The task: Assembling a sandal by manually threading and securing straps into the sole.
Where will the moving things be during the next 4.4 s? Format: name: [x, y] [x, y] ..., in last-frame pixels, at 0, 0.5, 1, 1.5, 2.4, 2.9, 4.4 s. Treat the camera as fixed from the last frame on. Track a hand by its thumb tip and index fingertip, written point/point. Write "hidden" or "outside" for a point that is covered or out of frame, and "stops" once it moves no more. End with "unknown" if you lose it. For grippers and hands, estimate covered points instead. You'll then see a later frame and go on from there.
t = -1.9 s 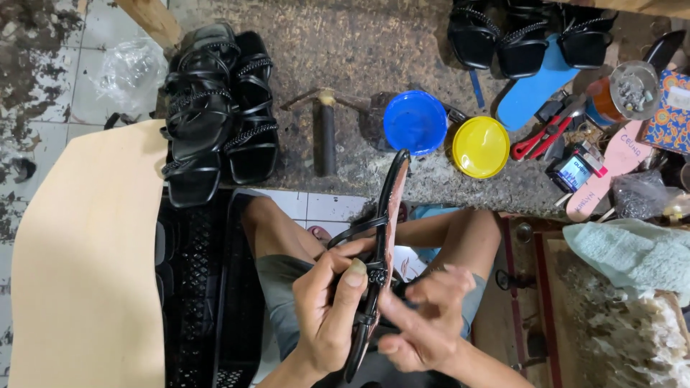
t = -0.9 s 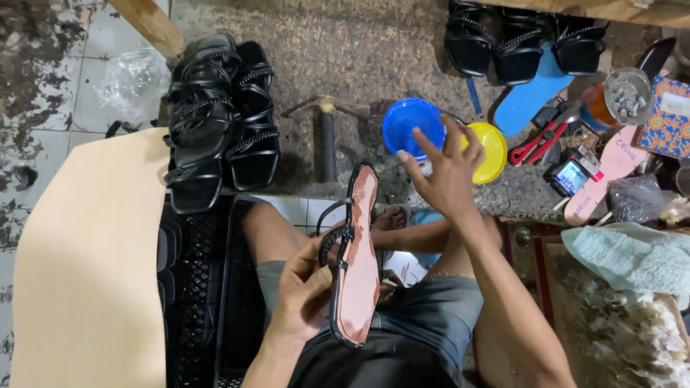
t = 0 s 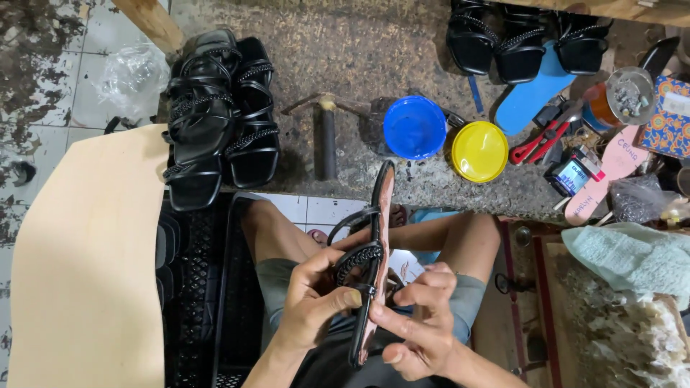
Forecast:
black strappy sandal with pink underside: [372, 264] [374, 266] [373, 263] [373, 257] [337, 238] [360, 246] [368, 265]
left hand: [359, 290]/[364, 267] [365, 297]/[362, 277] [359, 288]/[362, 268] [359, 274]/[360, 265] [326, 226]/[330, 232] [346, 241]/[346, 247] [359, 250]/[358, 249]
right hand: [395, 355]/[370, 312] [397, 367]/[381, 318] [379, 385]/[363, 346] [379, 382]/[362, 337] [411, 176]/[413, 179] [355, 329]/[349, 276] [359, 344]/[351, 278]

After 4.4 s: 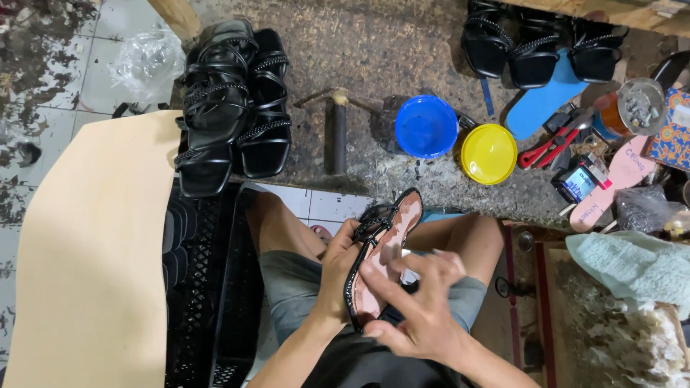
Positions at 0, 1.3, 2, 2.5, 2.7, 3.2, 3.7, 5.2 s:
black strappy sandal with pink underside: [379, 257] [324, 243] [359, 239] [354, 257] [346, 263] [320, 254] [343, 270] [337, 238]
left hand: [371, 242]/[370, 240] [317, 225]/[334, 207] [358, 236]/[364, 214] [361, 257]/[361, 234] [337, 295]/[337, 271] [308, 330]/[312, 313] [287, 324]/[296, 308] [290, 292]/[309, 283]
right hand: [371, 331]/[365, 267] [422, 153]/[443, 132] [351, 320]/[353, 246] [368, 292]/[370, 226] [412, 210]/[413, 173] [423, 153]/[447, 120] [398, 254]/[386, 208] [416, 145]/[431, 124]

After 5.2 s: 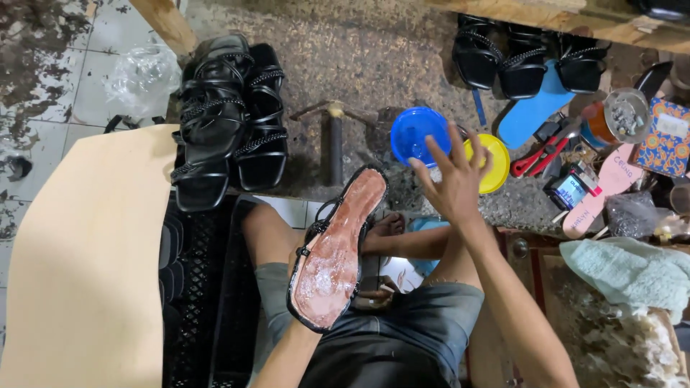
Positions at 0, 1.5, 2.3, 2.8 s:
black strappy sandal with pink underside: [335, 250] [380, 280] [349, 302] [328, 293]
left hand: [288, 305]/[308, 296] [351, 253]/[412, 257] [315, 278]/[351, 256] [273, 262]/[297, 248]
right hand: [413, 160]/[428, 139] [367, 387]/[365, 304] [446, 258]/[444, 225] [439, 283]/[434, 210]

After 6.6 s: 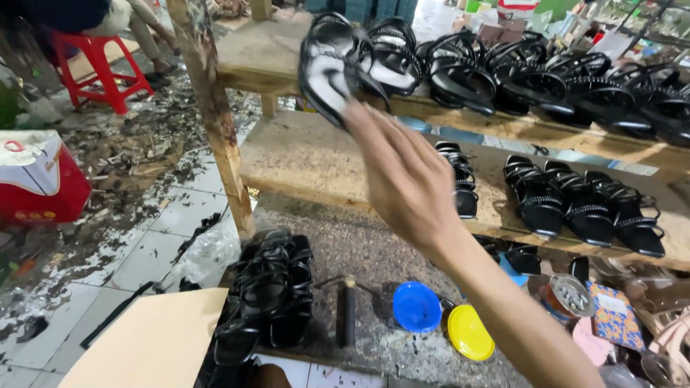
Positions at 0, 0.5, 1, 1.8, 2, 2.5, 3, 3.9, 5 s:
black strappy sandal with pink underside: [340, 73] outside outside outside outside outside outside outside outside
right hand: [378, 141]/[357, 110] [408, 352]/[410, 308] [414, 311]/[422, 293] outside/[432, 375] outside/[433, 382] outside outside outside outside

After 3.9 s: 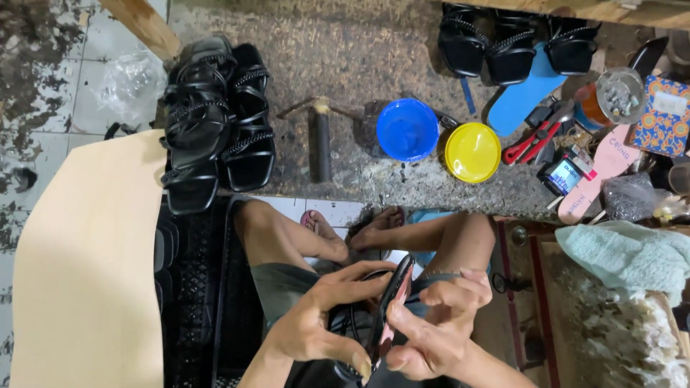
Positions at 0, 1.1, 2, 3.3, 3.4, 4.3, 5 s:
black strappy sandal with pink underside: [386, 321] [363, 328] [363, 326] [341, 281] [340, 279] [375, 307] [378, 312]
left hand: [366, 369]/[386, 279] [360, 330]/[387, 259] [359, 314]/[386, 255] [319, 272]/[346, 238] [320, 274]/[348, 267] [336, 337]/[363, 291] [348, 342]/[379, 294]
right hand: [404, 359]/[386, 307] [402, 356]/[397, 294] [389, 375]/[377, 319] [397, 164]/[410, 129] [395, 165]/[405, 143] [411, 356]/[390, 309] [401, 346]/[398, 299]

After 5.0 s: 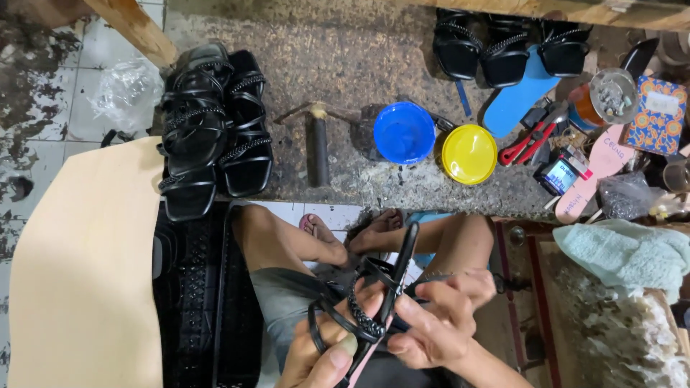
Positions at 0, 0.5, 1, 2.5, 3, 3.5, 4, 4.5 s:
black strappy sandal with pink underside: [377, 315] [374, 313] [376, 308] [350, 281] [346, 278] [367, 288] [368, 290] [371, 294]
left hand: [348, 346]/[378, 297] [341, 343]/[373, 292] [346, 340]/[377, 294] [332, 289]/[354, 247] [313, 282]/[346, 243] [335, 301]/[375, 258] [334, 306]/[369, 259] [343, 303]/[381, 261]
right hand: [401, 348]/[397, 302] [395, 362]/[393, 302] [409, 367]/[393, 310] [400, 293]/[404, 257] [400, 175]/[412, 154] [392, 348]/[378, 289] [386, 378]/[373, 327] [386, 342]/[385, 289]

